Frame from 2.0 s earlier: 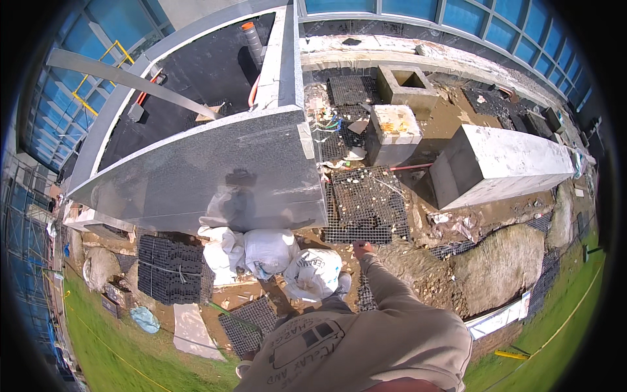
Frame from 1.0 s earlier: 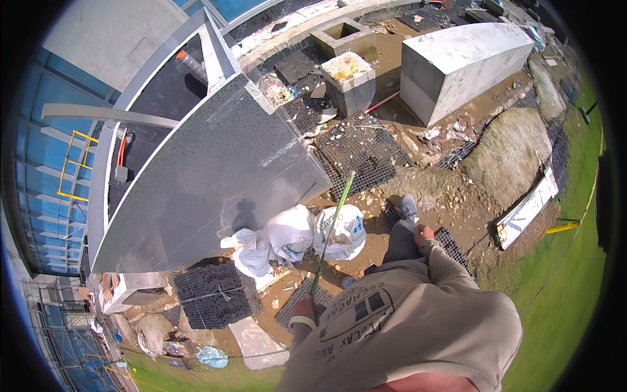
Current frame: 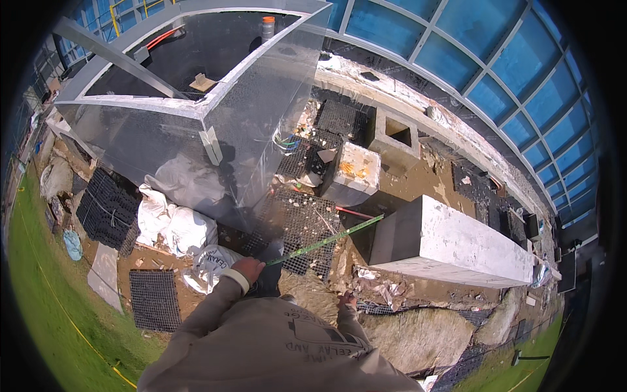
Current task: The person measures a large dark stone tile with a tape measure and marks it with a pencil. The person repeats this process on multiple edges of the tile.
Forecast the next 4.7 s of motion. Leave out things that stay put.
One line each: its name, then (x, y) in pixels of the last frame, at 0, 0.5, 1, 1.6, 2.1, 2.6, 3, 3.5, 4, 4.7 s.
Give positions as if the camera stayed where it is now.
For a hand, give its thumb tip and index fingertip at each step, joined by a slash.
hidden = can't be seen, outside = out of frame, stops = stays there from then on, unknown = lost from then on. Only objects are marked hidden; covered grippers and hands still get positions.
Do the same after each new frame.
black tape measure with green blade: (257, 268) (292, 225) (282, 187) (306, 129) (289, 136) (279, 150) (295, 172) (279, 160) hidden hidden
black pencil with gold end: hidden hidden (375, 178) hidden hidden (286, 29) (285, 45) (288, 42) (296, 40) (307, 54)
left hand: (264, 264)/(256, 269) (296, 220)/(292, 228) (285, 183)/(284, 189) (309, 125)/(307, 132) (293, 134)/(291, 141) (283, 144)/(279, 152) (291, 168)/(289, 174) (283, 161)/(280, 164) (283, 149)/(281, 151) (278, 153)/(276, 158)
right hand: (347, 289)/(342, 292) (387, 273)/(389, 280) (367, 183)/(373, 185) (379, 178)/(380, 183) (366, 104)/(368, 109) (278, 34)/(272, 28) (276, 51)/(274, 43) (280, 51)/(278, 43) (284, 50)/(280, 41) (293, 60)/(293, 46)

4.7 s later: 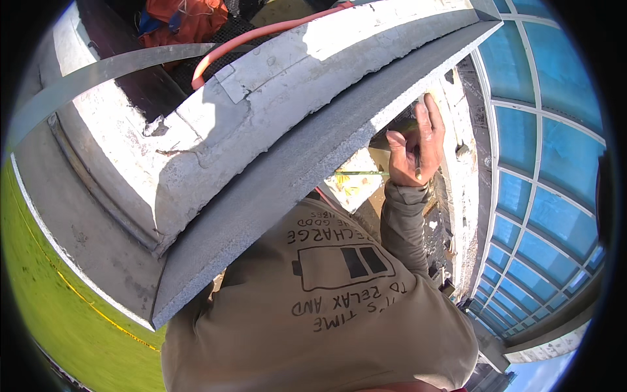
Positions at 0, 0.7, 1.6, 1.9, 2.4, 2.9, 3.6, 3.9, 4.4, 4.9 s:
black tape measure with green blade: hidden (314, 126) (389, 60) (389, 58) (428, 71) (436, 88) (473, 52) (482, 49) (483, 68) (471, 68)
black pencil with gold end: (416, 157) (435, 203) (463, 123) (477, 71) (475, 51) (468, 42) (438, 47) (450, 37) (477, 36) (494, 68)
left hand: (271, 172)/(266, 171) (330, 121)/(319, 122) (401, 59)/(390, 59) (402, 59)/(392, 59) (433, 65)/(429, 66) (439, 78)/(433, 79) (471, 41)/(471, 40) (479, 39)/(481, 39) (479, 57)/(480, 57) (478, 58)/(467, 61)
right hand: (389, 128)/(418, 105) (431, 190)/(442, 189) (461, 113)/(463, 114) (476, 67)/(475, 66) (474, 49)/(472, 43) (468, 41)/(462, 38) (440, 48)/(433, 49) (452, 39)/(446, 36) (477, 36)/(475, 29) (495, 73)/(490, 62)

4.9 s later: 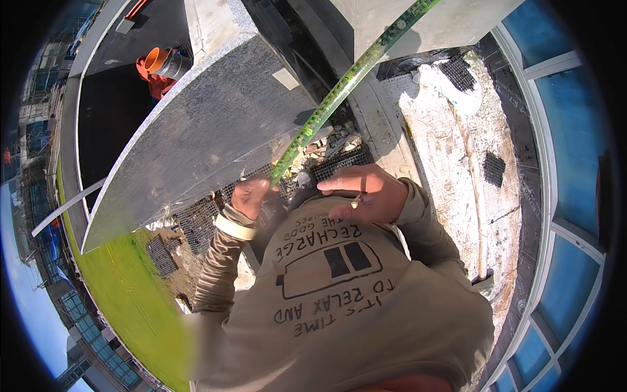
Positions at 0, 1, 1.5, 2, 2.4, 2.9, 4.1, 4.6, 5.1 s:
black tape measure with green blade: (266, 203) (292, 178) (210, 40) (223, 35) (213, 38) stops
black pencil with gold end: (357, 201) (350, 169) (346, 151) (375, 175) (367, 162) (355, 171) (356, 169) (355, 162) (355, 163)
left hand: (264, 182)/(274, 185) (260, 158)/(266, 149) (169, 4)/(170, 2) (228, 12)/(221, 13) (214, 56)/(206, 49) (282, 81)/(284, 69) (278, 80)/(278, 74) (280, 81)/(284, 72) (280, 82)/(285, 70)
right hand: (336, 220)/(322, 187) (296, 200)/(278, 148) (314, 156)/(313, 113) (357, 172)/(370, 149) (352, 160)/(358, 138) (343, 171)/(345, 148) (347, 171)/(348, 147) (345, 164)/(348, 141) (347, 164)/(351, 142)

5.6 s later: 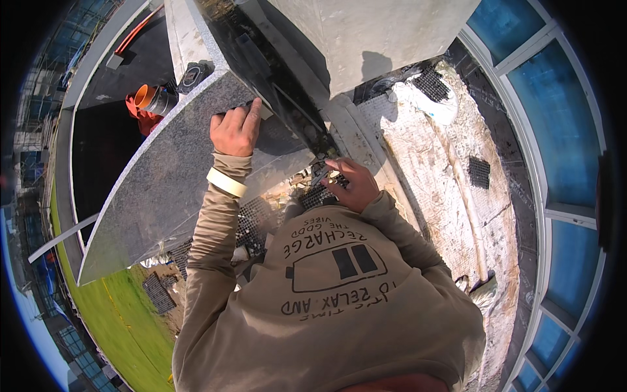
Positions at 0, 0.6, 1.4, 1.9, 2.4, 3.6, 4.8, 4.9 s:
black pencil with gold end: (334, 181) (333, 181) (335, 184) (340, 184) (340, 190) (283, 111) (271, 134) (277, 142)
strip of beige masking tape: (265, 112) (265, 112) (265, 112) (265, 112) (259, 110) (263, 113) (265, 129) (266, 134)
left hand: (255, 112)/(260, 99) (251, 112)/(254, 102) (249, 111)/(254, 104) (246, 114)/(252, 101) (246, 109)/(250, 98) (251, 119)/(249, 115) (263, 145)/(266, 139) (261, 146)/(265, 140)
right hand: (327, 184)/(328, 162) (326, 184)/(328, 164) (325, 187)/(328, 168) (331, 187)/(335, 166) (334, 193)/(336, 173) (264, 123)/(279, 110) (279, 131)/(272, 123) (280, 136)/(274, 128)

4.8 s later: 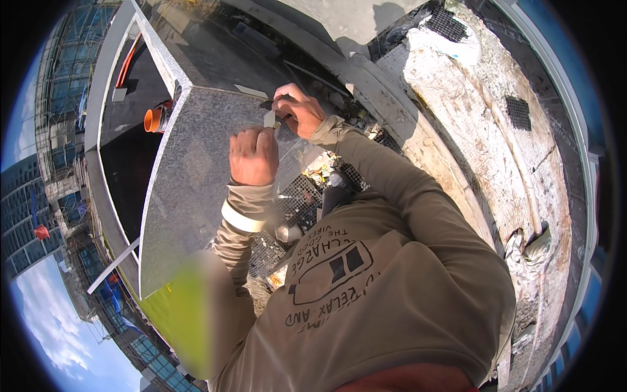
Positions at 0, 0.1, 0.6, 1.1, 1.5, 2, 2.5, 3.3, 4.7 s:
black pencil with gold end: (281, 120) (288, 127) (286, 94) (275, 84) (277, 78) (287, 85) (288, 84) (285, 83) (291, 87)
strip of beige masking tape: (269, 120) (271, 124) (243, 107) (239, 101) stops
left hand: (270, 137)/(271, 131) (268, 139)/(268, 132) (225, 104)/(221, 100) (222, 98)/(212, 88) (218, 94)/(208, 90) (217, 95)/(209, 91) (222, 101)/(214, 97) (223, 98)/(216, 96) (225, 96)/(220, 98)
right hand: (289, 115)/(278, 109) (291, 120)/(280, 114) (261, 113)/(271, 91) (252, 104)/(271, 84) (255, 102)/(274, 86) (254, 100)/(267, 91) stops

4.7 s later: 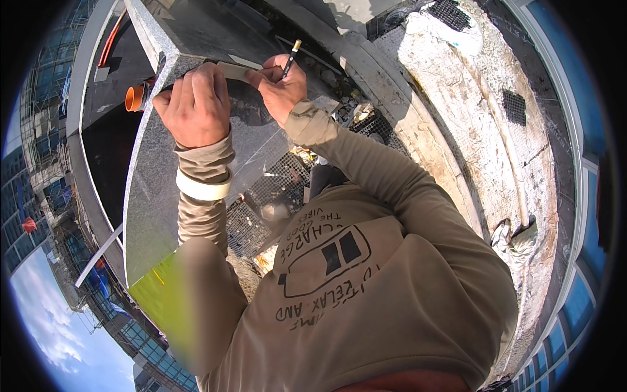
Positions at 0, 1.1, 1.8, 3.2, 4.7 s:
black pencil with gold end: (290, 61) (286, 49) (299, 64) (259, 48) (271, 61)
left hand: (217, 68)/(211, 69) (232, 57)/(180, 44) (213, 56)/(173, 43) (181, 88)/(155, 77) (184, 78)/(163, 69)
right hand: (247, 76)/(263, 68) (247, 76)/(278, 52) (269, 83)/(293, 62) (249, 62)/(226, 48) (250, 64)/(231, 44)

